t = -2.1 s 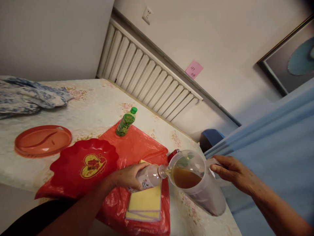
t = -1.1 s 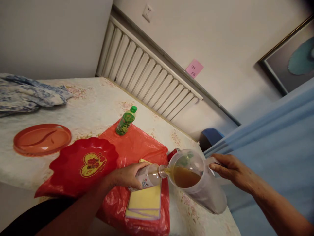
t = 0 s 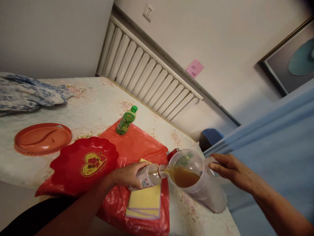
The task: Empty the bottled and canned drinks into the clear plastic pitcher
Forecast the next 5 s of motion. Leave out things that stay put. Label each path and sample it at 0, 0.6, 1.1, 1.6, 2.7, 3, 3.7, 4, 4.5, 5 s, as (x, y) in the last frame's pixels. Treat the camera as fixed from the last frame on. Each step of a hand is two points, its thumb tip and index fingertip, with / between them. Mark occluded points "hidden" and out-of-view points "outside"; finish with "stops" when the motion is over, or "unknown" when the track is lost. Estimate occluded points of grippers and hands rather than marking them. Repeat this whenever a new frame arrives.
clear plastic pitcher: (197, 181) (195, 181) (187, 170) (164, 144) (142, 147) stops
clear bottle with white printed label: (147, 177) (147, 177) (147, 178) (151, 194) (149, 191) (149, 188) (149, 184) stops
white bottle cap: hidden hidden hidden (153, 172) (153, 172) (159, 171) (175, 168) (170, 171) stops
left hand: (140, 188)/(152, 166) (140, 188)/(152, 166) (140, 190)/(152, 167) (141, 214)/(157, 186) (142, 207)/(156, 182) (143, 204)/(155, 179) (144, 199)/(155, 175) (145, 198)/(156, 175) (146, 198)/(156, 175) (147, 197)/(156, 175)
right hand: (207, 163)/(213, 173) (208, 165)/(214, 175) (209, 159)/(210, 168) (185, 138)/(184, 144) (156, 171)/(158, 163) unknown

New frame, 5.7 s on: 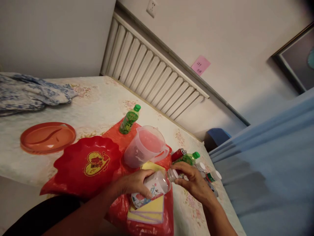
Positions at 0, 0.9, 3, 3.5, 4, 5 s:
clear bottle with white printed label: (152, 188) (156, 184) (209, 195) (208, 193) (208, 191) (208, 190)
white bottle cap: (175, 174) (174, 170) (219, 189) (218, 186) (217, 184) (217, 183)
left hand: (151, 200)/(159, 181) (154, 198)/(162, 178) (134, 178)/(130, 178) stops
right hand: (173, 180)/(170, 170) (161, 193)/(160, 177) (204, 200)/(207, 199) (202, 199)/(204, 199) (202, 196)/(204, 196) (200, 195)/(203, 195)

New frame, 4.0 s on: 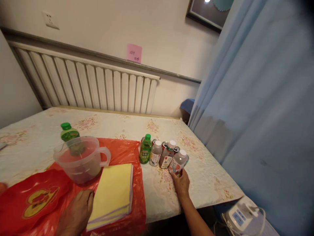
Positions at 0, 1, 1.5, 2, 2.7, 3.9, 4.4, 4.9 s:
green tea bottle: (72, 139) (72, 139) (72, 139) (72, 139) (72, 139) (72, 139) (72, 139) (71, 147)
green bottle cap: (66, 125) (66, 125) (66, 125) (66, 125) (66, 125) (66, 125) (66, 125) (71, 133)
left hand: (92, 195)/(93, 196) (92, 195)/(93, 196) (92, 195)/(92, 196) (92, 195)/(93, 197) (91, 196)/(91, 200) (114, 185)/(116, 185) unknown

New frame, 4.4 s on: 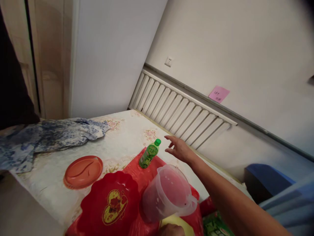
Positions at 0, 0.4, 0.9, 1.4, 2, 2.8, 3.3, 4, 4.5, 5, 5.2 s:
clear plastic pitcher: (166, 195) (166, 195) (166, 195) (166, 195) (166, 195) (166, 195) (164, 190) (224, 183) outside outside outside
green tea bottle: (149, 155) (150, 156) (202, 165) outside outside outside outside outside (177, 228) stops
green bottle cap: (158, 142) (159, 146) (226, 157) (232, 218) (214, 225) outside stops
right hand: (167, 150)/(164, 138) (158, 148)/(156, 145) (219, 159)/(216, 156) (227, 223)/(222, 220) (205, 227)/(204, 224) (190, 220)/(189, 204) (189, 194)/(188, 201) (265, 191)/(275, 210) outside outside outside

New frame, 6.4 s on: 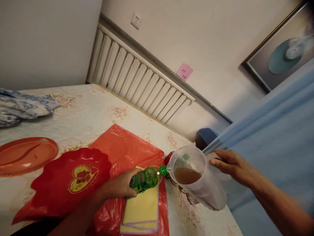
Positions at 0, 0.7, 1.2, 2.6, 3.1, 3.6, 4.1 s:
right hand: (208, 160)/(213, 168) (206, 159)/(209, 166) (205, 159)/(208, 165) (205, 158)/(208, 164) (204, 158)/(208, 164) (203, 158)/(207, 163) (207, 157)/(212, 167)

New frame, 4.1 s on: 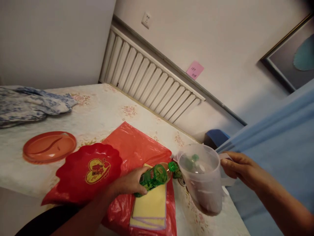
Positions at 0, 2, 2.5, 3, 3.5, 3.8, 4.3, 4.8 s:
clear plastic pitcher: (202, 178) (143, 150) stops
green tea bottle: (154, 178) (155, 190) (155, 186) stops
left hand: (145, 195)/(154, 174) (144, 211)/(155, 185) (144, 206)/(154, 184) (144, 205)/(154, 184) stops
right hand: (220, 158)/(224, 169) (152, 190)/(154, 191) (177, 171)/(176, 164) (180, 171)/(174, 166) (179, 171)/(174, 167) (178, 170)/(173, 167) (174, 170)/(176, 172) (177, 173)/(173, 166)

